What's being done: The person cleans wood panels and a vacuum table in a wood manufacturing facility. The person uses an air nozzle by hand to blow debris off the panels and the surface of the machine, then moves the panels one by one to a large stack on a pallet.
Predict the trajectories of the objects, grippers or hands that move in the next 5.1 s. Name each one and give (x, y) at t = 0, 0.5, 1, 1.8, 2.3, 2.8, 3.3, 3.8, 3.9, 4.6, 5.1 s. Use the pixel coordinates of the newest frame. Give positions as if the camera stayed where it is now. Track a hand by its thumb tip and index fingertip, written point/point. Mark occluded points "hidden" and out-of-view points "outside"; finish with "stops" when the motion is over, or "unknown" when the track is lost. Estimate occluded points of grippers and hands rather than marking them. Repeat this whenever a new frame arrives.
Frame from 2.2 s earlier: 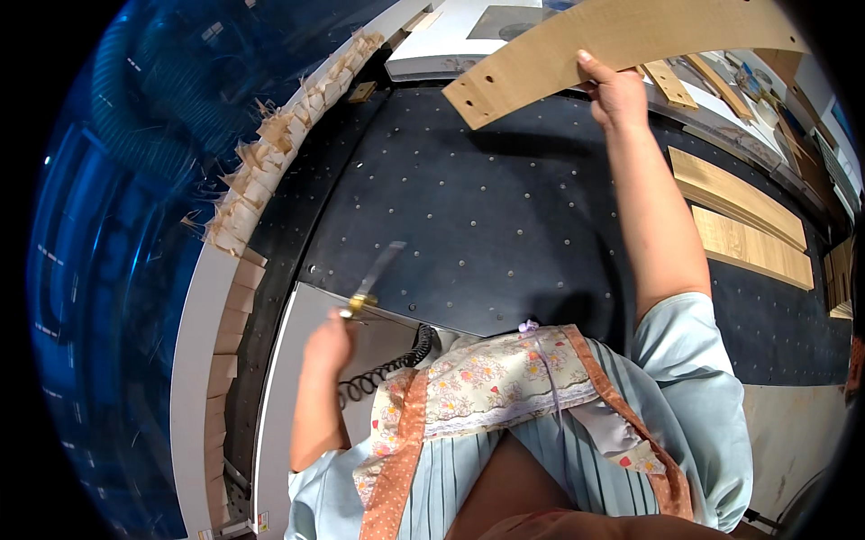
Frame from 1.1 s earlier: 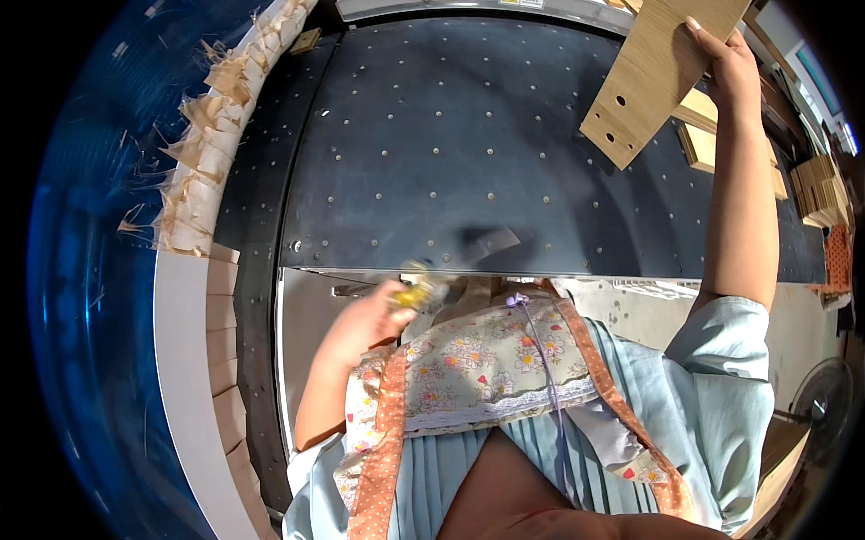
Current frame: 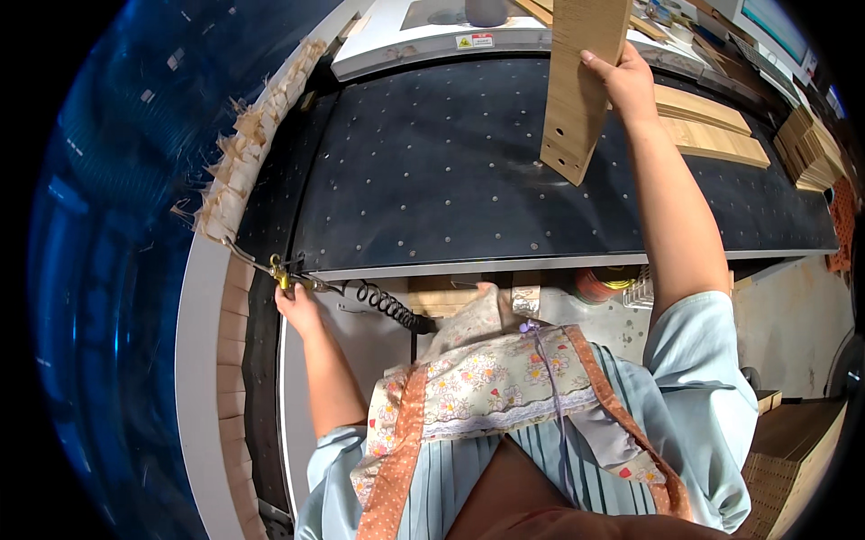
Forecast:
curved wood panel with drilled holes: (587, 47) (616, 39) (622, 37) (632, 517) (645, 521) (647, 516) hidden hidden hidden hidden hidden
yellow air nozzle with coiled hose: (281, 274) (281, 277) (281, 277) (281, 277) (281, 277) (281, 277) (281, 277) (285, 250) (316, 249) (335, 328) (283, 252)
left hand: (297, 285)/(282, 284) (404, 273)/(386, 246) (457, 244)/(465, 216) (570, 279)/(598, 278) (567, 274)/(590, 270) (546, 285)/(561, 274) (313, 305)/(304, 307) (301, 267)/(292, 250) (338, 272)/(334, 253) (334, 340)/(322, 346) (286, 264)/(277, 266)
right hand: (583, 51)/(590, 40) (592, 101)/(599, 89) (603, 108)/(614, 98) (596, 508)/(591, 512) (602, 495)/(610, 521) (645, 412)/(672, 413) (659, 218)/(679, 204) (655, 207)/(673, 198) (652, 209)/(669, 198) (627, 235)/(635, 204) (633, 232)/(639, 205)

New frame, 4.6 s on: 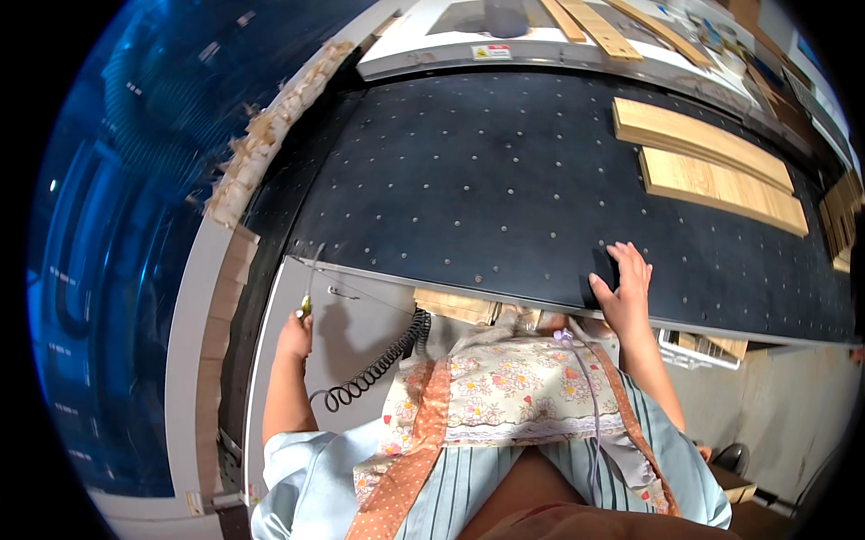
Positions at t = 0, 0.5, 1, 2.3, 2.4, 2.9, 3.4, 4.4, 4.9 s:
yellow air nozzle with coiled hose: (305, 305) (274, 238) (275, 257) stops
plain curved wood panel: (727, 188) (727, 188) (727, 188) (727, 188) (730, 191) (722, 192) (713, 194) (708, 184) (707, 183)
left hand: (311, 314)/(303, 316) (284, 244)/(279, 243) (306, 278)/(299, 280) (430, 242)/(424, 222) (419, 238)/(414, 223) (409, 239)/(406, 235) (416, 235)/(412, 230) stops
right hand: (595, 280)/(611, 249) (605, 278)/(618, 250) (606, 274)/(621, 249) (670, 225)/(681, 181) (688, 209)/(694, 157) (694, 213)/(683, 159) (691, 213)/(678, 162) (676, 198)/(684, 154) (674, 199)/(683, 157)

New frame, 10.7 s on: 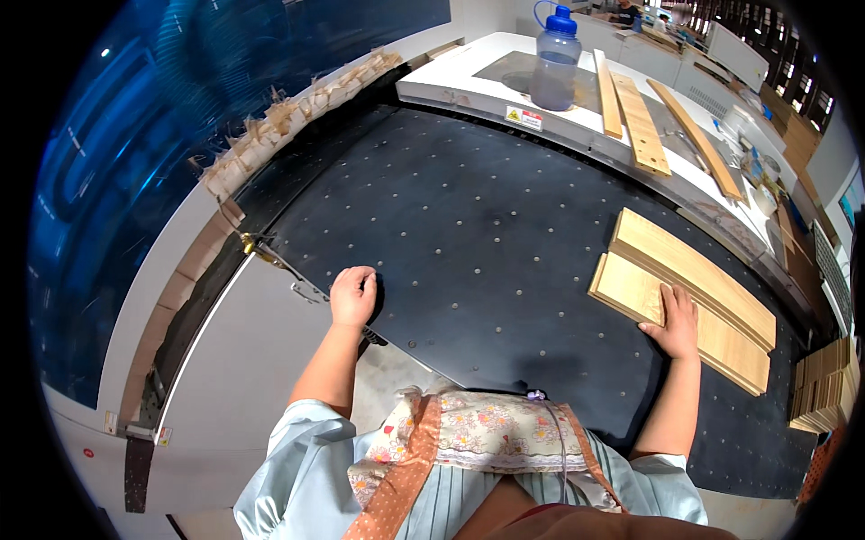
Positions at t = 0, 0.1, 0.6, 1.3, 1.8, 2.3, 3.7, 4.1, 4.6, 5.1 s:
curved wood panel with drilled holes: hidden hidden (391, 110) (391, 110) (549, 153) (486, 161) (436, 286) stops
plain curved wood panel: (687, 319) (684, 318) (685, 318) (684, 318) (682, 322) (682, 320) (473, 180) (492, 168) (468, 133) (472, 133)
left hand: (370, 276)/(370, 274) (369, 276)/(369, 273) (372, 275)/(372, 273) (469, 191)/(470, 171) (492, 147)/(485, 132) (398, 161)/(396, 151) (454, 211)/(466, 185) (495, 185)/(503, 167) (464, 134)/(459, 131) (455, 129)/(452, 129)
right hand: (643, 329)/(664, 286) (643, 329)/(664, 286) (646, 330)/(667, 286) (643, 347)/(668, 296) (642, 356)/(670, 304) (643, 348)/(668, 297) (568, 267)/(595, 243) (588, 431)/(613, 424) (593, 438)/(616, 433) (587, 432)/(612, 424)

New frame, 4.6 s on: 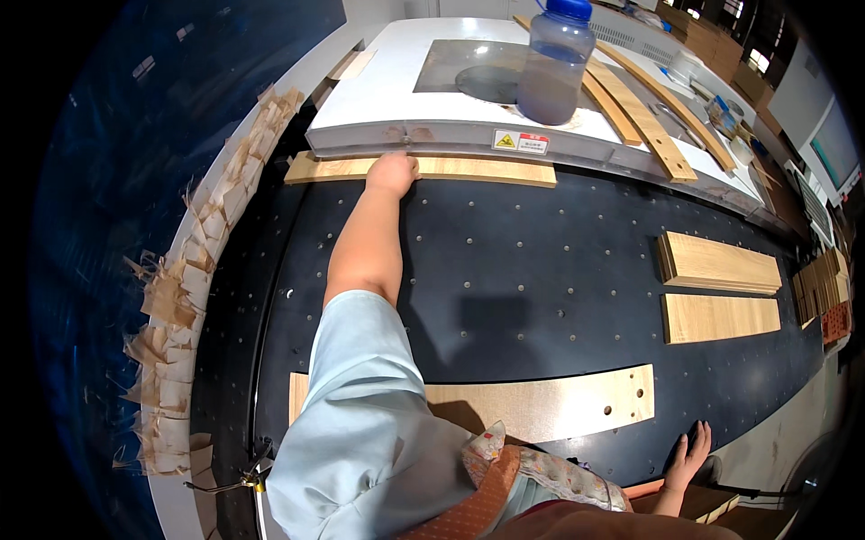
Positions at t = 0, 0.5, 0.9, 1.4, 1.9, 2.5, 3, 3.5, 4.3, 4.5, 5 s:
yellow air nozzle with coiled hose: (253, 478) (253, 478) (253, 478) (253, 478) (253, 478) (253, 478) (251, 442) (384, 514) (330, 430) (324, 423) (301, 423)
curved wood panel with drilled holes: (487, 409) (487, 409) (487, 409) (487, 409) (476, 378) (429, 244) (432, 206) (459, 228) (439, 282) stops
plain curved wood panel: (420, 169) (427, 166) (435, 166) (368, 245) stops
left hand: (417, 173)/(408, 171) (403, 169)/(397, 169) (410, 171)/(401, 168) (454, 361)/(461, 299) (460, 422)/(478, 386) (372, 462)/(344, 451) (264, 437)/(248, 427) (378, 511)/(357, 508) (329, 428)/(309, 428) (324, 422)/(304, 423) (305, 420)/(285, 422)
right hand: (686, 438)/(699, 423) (680, 437)/(696, 421) (677, 442)/(695, 426) (671, 425)/(689, 408) (506, 396)/(499, 356) (469, 246)/(459, 244) (478, 211)/(467, 205) (497, 231)/(491, 218) (468, 282)/(452, 265) (465, 273)/(452, 261) (465, 297)/(454, 262)

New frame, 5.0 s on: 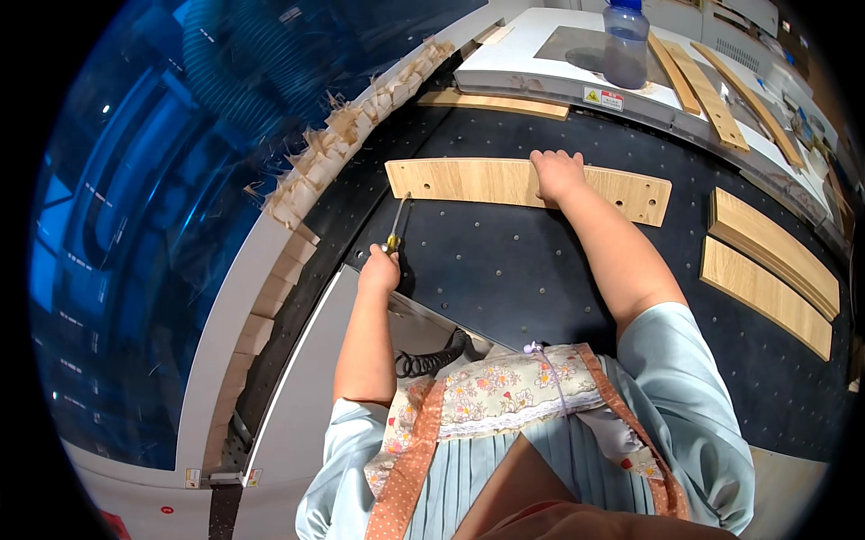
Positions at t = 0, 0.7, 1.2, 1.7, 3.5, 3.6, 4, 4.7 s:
yellow air nozzle with coiled hose: (392, 243) (380, 220) (388, 230) (433, 269) (446, 262) (446, 263) (450, 263) (445, 270)
curved wood panel with drilled holes: (527, 182) (526, 183) (527, 183) (485, 143) (596, 98) stops
left hand: (395, 252)/(378, 253) (381, 231)/(367, 234) (391, 242)/(374, 243) (435, 282)/(424, 276) (444, 276)/(430, 272) (443, 277)/(429, 273) (449, 279)/(433, 274) (444, 285)/(429, 277)
right hand: (543, 192)/(539, 165) (542, 194)/(541, 167) (548, 185)/(539, 169) (517, 154)/(523, 137) (560, 129)/(573, 114) stops

